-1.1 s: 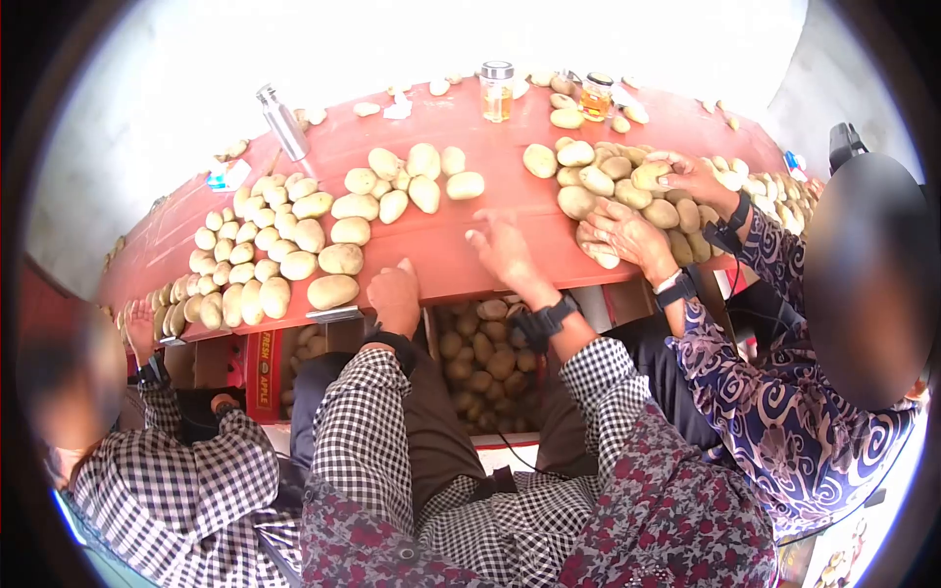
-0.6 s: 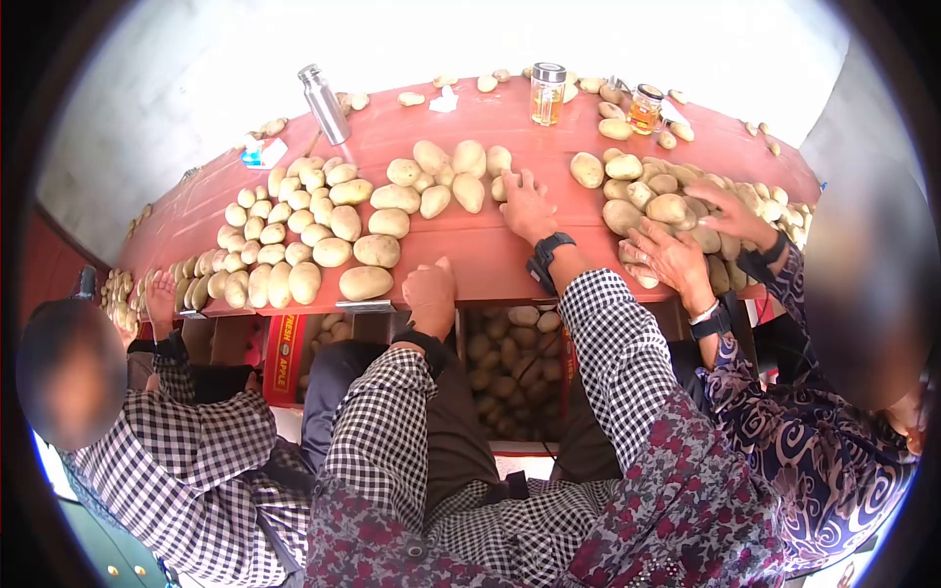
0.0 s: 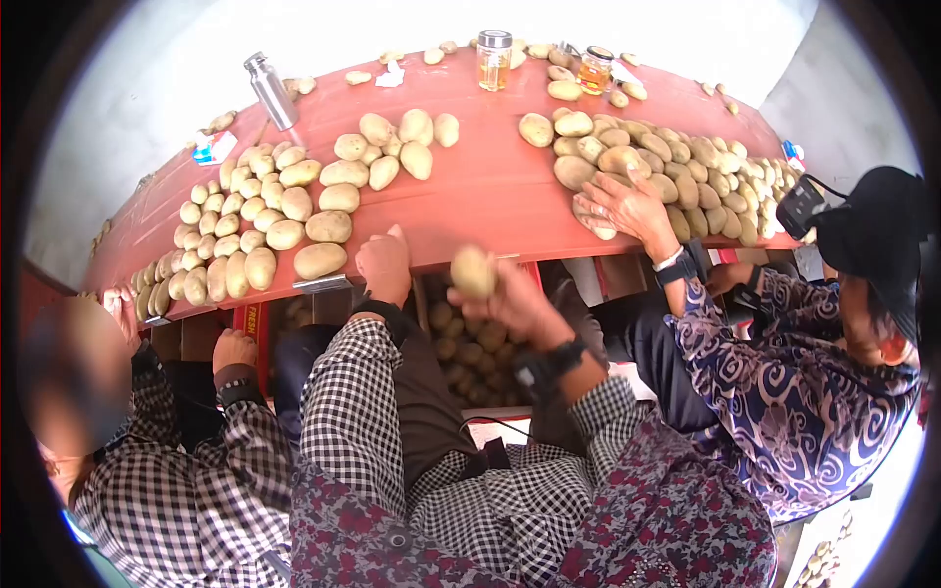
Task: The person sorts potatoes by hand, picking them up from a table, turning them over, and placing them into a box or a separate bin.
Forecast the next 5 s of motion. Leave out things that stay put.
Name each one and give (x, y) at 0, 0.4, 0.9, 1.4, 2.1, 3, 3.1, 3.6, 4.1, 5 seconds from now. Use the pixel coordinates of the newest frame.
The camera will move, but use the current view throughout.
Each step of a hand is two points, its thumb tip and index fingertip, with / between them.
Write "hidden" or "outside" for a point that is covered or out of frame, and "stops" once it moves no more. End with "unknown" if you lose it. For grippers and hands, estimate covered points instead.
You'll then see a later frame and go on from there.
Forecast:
oval yellow potato: (472, 272) (480, 319) hidden hidden hidden hidden hidden hidden hidden hidden
tapered yellow potato: (416, 160) (416, 160) (416, 160) (416, 160) (416, 160) (416, 160) (416, 160) (416, 160) (416, 160) (453, 292)
right hand: (493, 251)/(465, 260) (495, 323)/(483, 328) (458, 252)/(447, 257) (402, 143)/(405, 112) (433, 135)/(433, 118) (484, 315)/(472, 328) (485, 318)/(478, 327) (453, 281)/(446, 287) (425, 183)/(427, 152) (476, 269)/(447, 267)

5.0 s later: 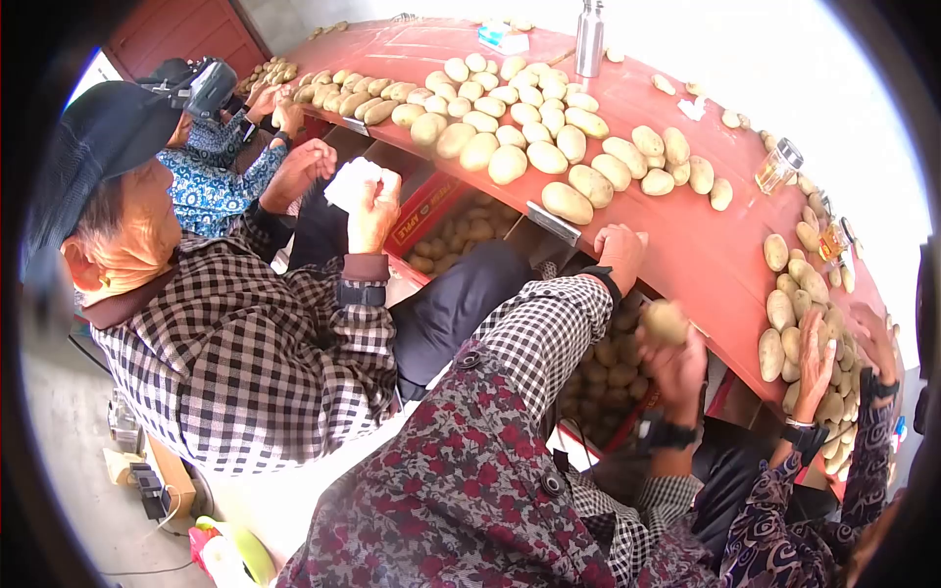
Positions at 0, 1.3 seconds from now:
right hand: (692, 322)/(671, 301) (629, 360)/(618, 358)

